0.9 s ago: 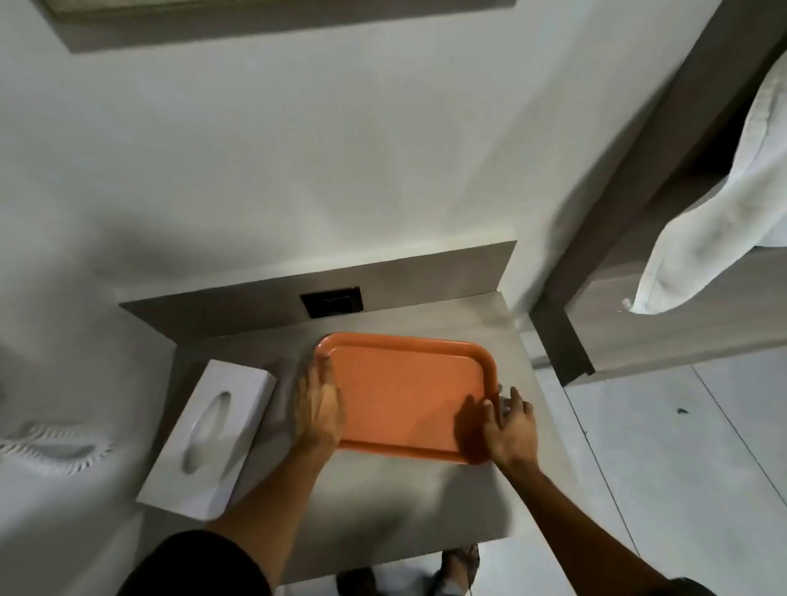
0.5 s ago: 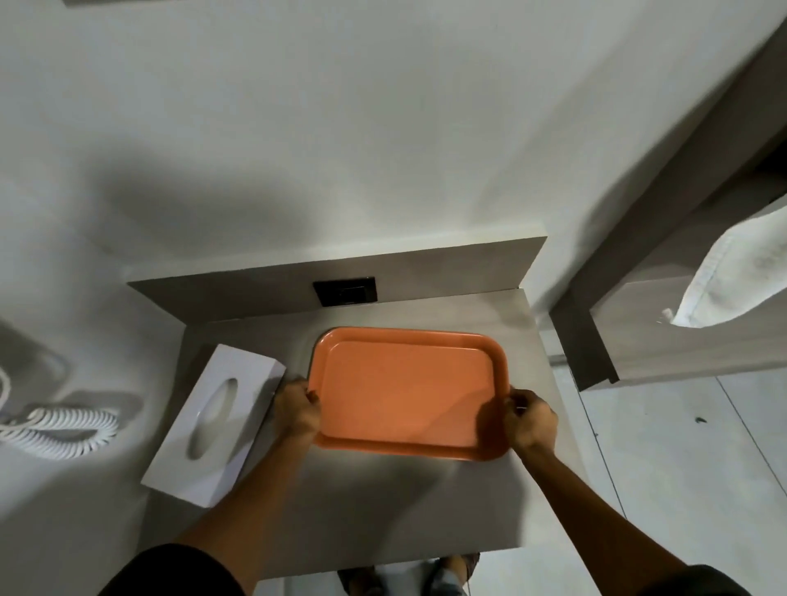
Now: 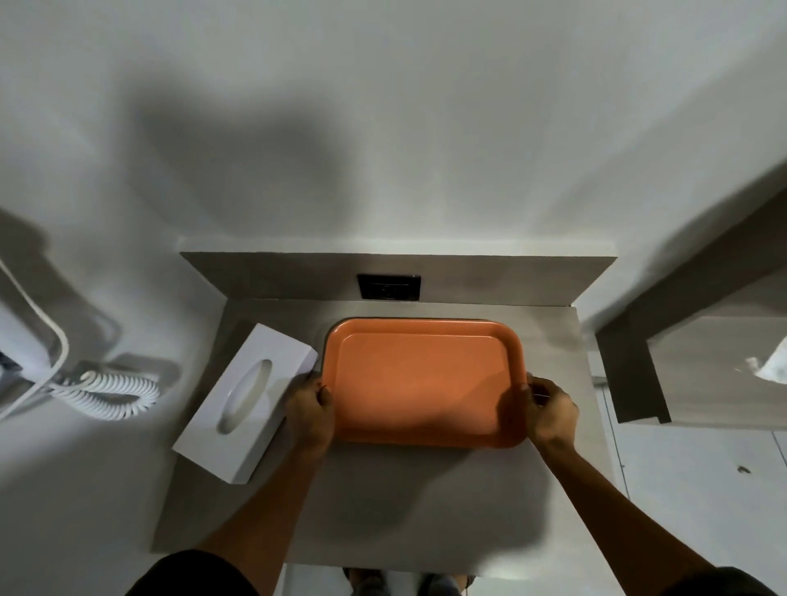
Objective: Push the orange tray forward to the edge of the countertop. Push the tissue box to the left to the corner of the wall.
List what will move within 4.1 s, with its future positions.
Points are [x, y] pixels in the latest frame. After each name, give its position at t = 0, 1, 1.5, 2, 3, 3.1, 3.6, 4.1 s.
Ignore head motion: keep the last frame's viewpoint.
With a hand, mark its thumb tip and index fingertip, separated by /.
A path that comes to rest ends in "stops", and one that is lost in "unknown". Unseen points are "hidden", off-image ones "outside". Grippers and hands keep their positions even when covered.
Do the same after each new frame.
orange tray: [424, 382] [420, 356] stops
white tissue box: [246, 399] [246, 399] [246, 399] [252, 387] [240, 341] [239, 340] [237, 345] [229, 345]
left hand: [323, 390]/[325, 392] [388, 450]/[380, 403] [351, 422]/[334, 378] [275, 432]/[218, 390] [274, 365]/[208, 349] [269, 357]/[210, 342] [261, 401]/[222, 381] [252, 401]/[210, 375]
right hand: [526, 387]/[529, 384] [443, 455]/[455, 408] [396, 450]/[406, 398] [296, 476]/[295, 430] [296, 476]/[297, 429] [292, 465]/[290, 426] [256, 374]/[258, 330] [248, 374]/[251, 329]

